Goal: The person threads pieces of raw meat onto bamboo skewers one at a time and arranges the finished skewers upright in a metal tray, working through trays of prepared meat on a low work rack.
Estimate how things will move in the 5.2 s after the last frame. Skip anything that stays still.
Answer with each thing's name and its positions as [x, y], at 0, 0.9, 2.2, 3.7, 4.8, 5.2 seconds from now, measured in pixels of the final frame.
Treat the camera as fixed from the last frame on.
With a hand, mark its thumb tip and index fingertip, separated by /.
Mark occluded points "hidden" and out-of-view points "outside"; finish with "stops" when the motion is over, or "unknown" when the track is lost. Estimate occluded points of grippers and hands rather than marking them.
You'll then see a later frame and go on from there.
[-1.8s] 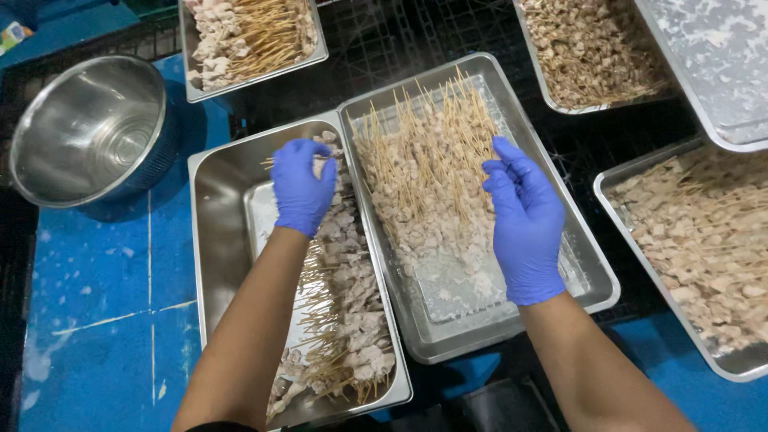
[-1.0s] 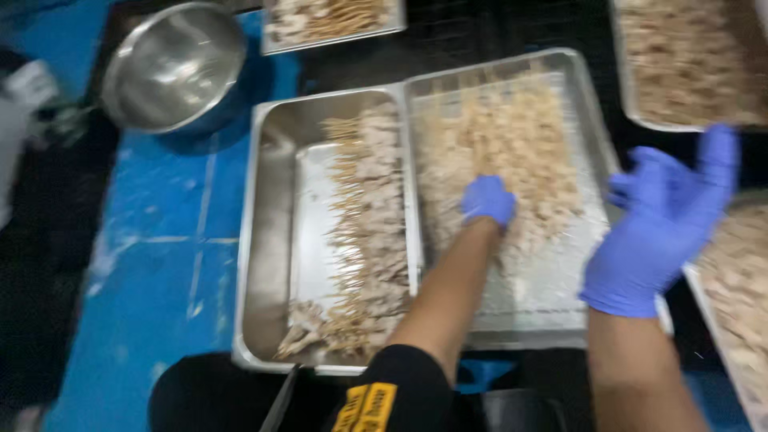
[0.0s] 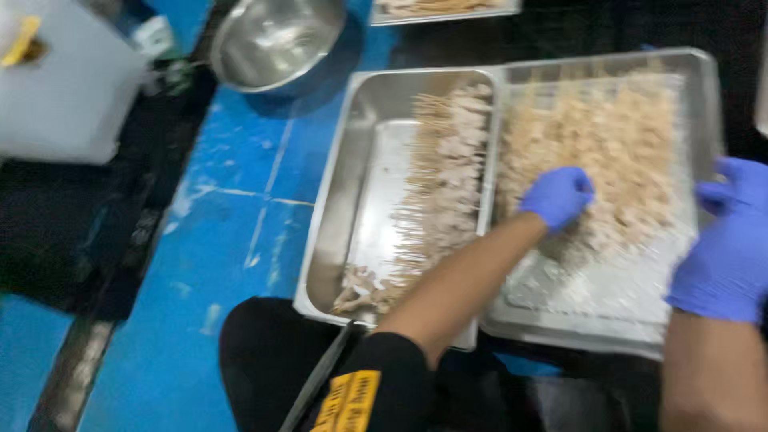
bunch of meat skewers: [564, 238] [553, 213] [634, 201] [607, 213] [605, 201] [612, 209]
left hand: [596, 191]/[594, 188] [564, 187]/[563, 178] [453, 130]/[452, 122] [590, 173]/[596, 161] [524, 129]/[526, 115] [601, 174]/[609, 160]
right hand: [735, 168]/outside [561, 199]/[567, 179] [676, 178]/[682, 167] [634, 200]/[629, 189] [628, 193]/[625, 179] [640, 191]/[655, 174]

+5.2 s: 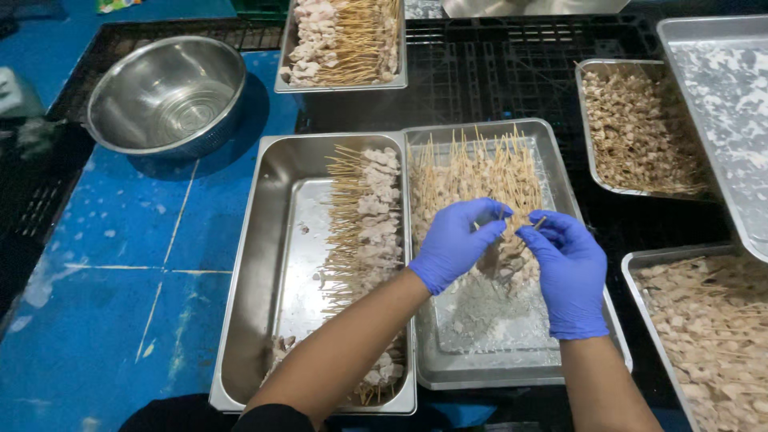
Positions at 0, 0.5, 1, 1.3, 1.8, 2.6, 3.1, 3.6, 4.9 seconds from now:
bunch of meat skewers: [510, 250] [516, 252] [501, 249] [487, 258] [514, 242] [504, 245] [489, 246] hidden hidden
meat skewer: hidden hidden hidden hidden [411, 193] [373, 161] hidden hidden hidden
left hand: [497, 222]/[500, 209] [343, 151]/[332, 144] [383, 179]/[374, 159] [494, 255]/[502, 227] [388, 169]/[393, 168] [363, 179]/[342, 148] [507, 250]/[503, 231] [351, 171]/[340, 162] [311, 287]/[313, 276]
right hand: [527, 233]/[535, 218] [531, 227]/[539, 216] [510, 234]/[517, 222] [499, 243]/[502, 228] [545, 222]/[550, 212] [533, 225]/[539, 210] [503, 239]/[504, 225] [501, 230]/[507, 204] [522, 233]/[537, 216]

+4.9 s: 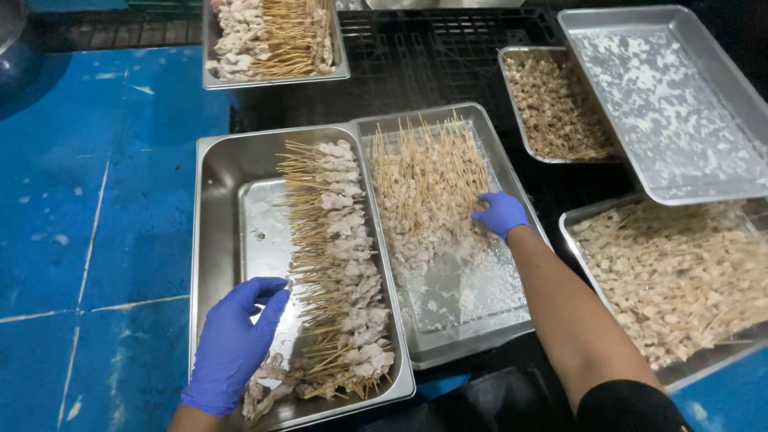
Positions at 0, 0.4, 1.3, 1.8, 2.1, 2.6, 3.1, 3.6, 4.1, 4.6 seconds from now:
bunch of meat skewers: hidden [476, 222] [484, 236] [453, 266] [451, 252] [439, 267] [458, 250] [449, 247] [444, 251] [459, 234]
meat skewer: hidden hidden hidden hidden hidden [417, 240] [336, 215] [331, 202] hidden hidden
left hand: [283, 293]/[281, 282] [287, 283]/[284, 274] [319, 289]/[319, 275] [441, 277]/[438, 261] [459, 252]/[448, 245] [421, 237]/[417, 234] [301, 203]/[298, 204] [311, 199]/[297, 198] [452, 226]/[449, 211] [326, 177]/[326, 175]
right hand: [470, 211]/[480, 195] [465, 207]/[477, 194] [497, 218]/[498, 208] [464, 251]/[458, 240] [457, 244]/[454, 235] [454, 246]/[451, 238] [478, 226]/[474, 217] [463, 223]/[459, 214] [456, 233]/[450, 226] [477, 211]/[473, 200]

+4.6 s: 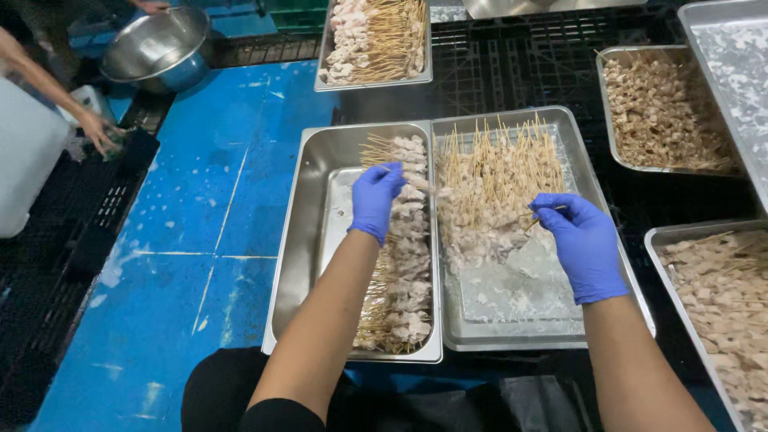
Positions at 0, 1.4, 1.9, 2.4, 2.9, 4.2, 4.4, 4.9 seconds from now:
bunch of meat skewers: [518, 233] [506, 254] [506, 247] [505, 251] [497, 256] [494, 247] [510, 232] [533, 221]
meat skewer: hidden hidden hidden hidden hidden hidden [481, 221] [397, 214]
left hand: [400, 169]/[400, 166] [488, 218]/[491, 198] [369, 198]/[365, 196] [375, 212]/[363, 214] [499, 242]/[495, 227] [491, 227]/[489, 227] [461, 222]/[459, 220] [360, 200]/[359, 201]
right hand: [540, 212]/[538, 201] [527, 222]/[526, 201] [523, 215]/[523, 198] [521, 219]/[520, 202] [510, 227]/[511, 211] [511, 225]/[510, 209] [533, 209]/[538, 196] [555, 202]/[563, 190]

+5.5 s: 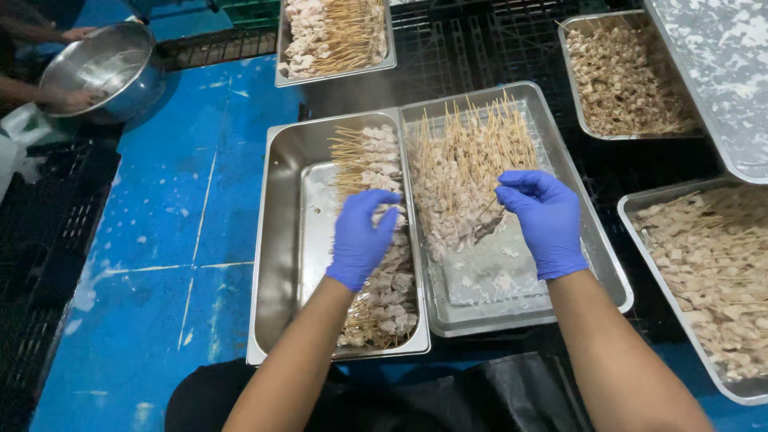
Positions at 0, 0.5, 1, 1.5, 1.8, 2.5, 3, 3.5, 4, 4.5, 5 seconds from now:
bunch of meat skewers: [486, 216] [485, 233] [492, 229] [465, 232] [372, 265] hidden hidden hidden hidden hidden hidden
meat skewer: hidden [441, 224] [391, 237] [396, 243] hidden hidden hidden hidden hidden hidden hidden
left hand: [393, 214]/[392, 199] [422, 208]/[418, 190] [351, 239]/[349, 235] [361, 242]/[357, 235] [347, 241]/[335, 220] [295, 241]/[290, 227] [333, 243]/[330, 229] [333, 242]/[331, 229] [348, 262]/[351, 245] [343, 251]/[343, 237] [337, 242]/[337, 230]
right hand: [503, 192]/[507, 178] [509, 193]/[509, 180] [515, 191]/[515, 179] [480, 206]/[474, 194] [370, 239]/[358, 229] [413, 214]/[411, 206] [396, 266]/[394, 263] [366, 268]/[367, 265] [377, 256]/[380, 249] [453, 193]/[467, 181] [459, 189]/[468, 188]

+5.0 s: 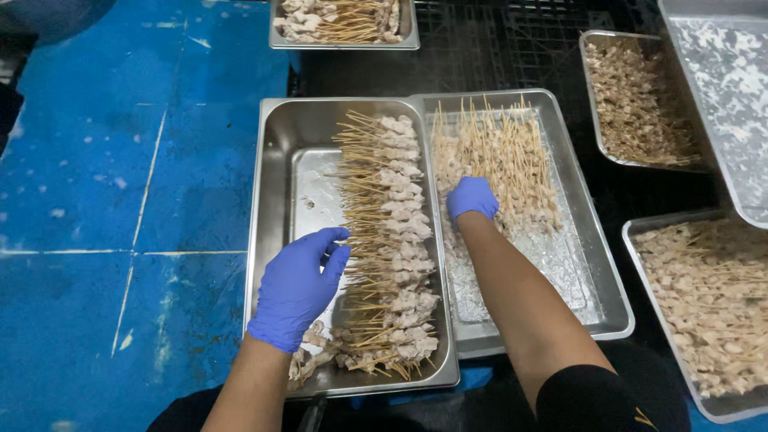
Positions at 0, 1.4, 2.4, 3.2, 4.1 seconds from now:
bunch of meat skewers: [468, 222] [513, 263] [517, 233] [490, 270] [503, 265]
left hand: [347, 249]/[343, 233] [457, 298]/[456, 267] [343, 253]/[345, 250] [469, 284]/[472, 262] [515, 240]/[519, 229]
right hand: [456, 191]/[464, 190] [529, 250]/[533, 241] [548, 216]/[550, 215] [503, 257]/[500, 254] [526, 253]/[522, 243]

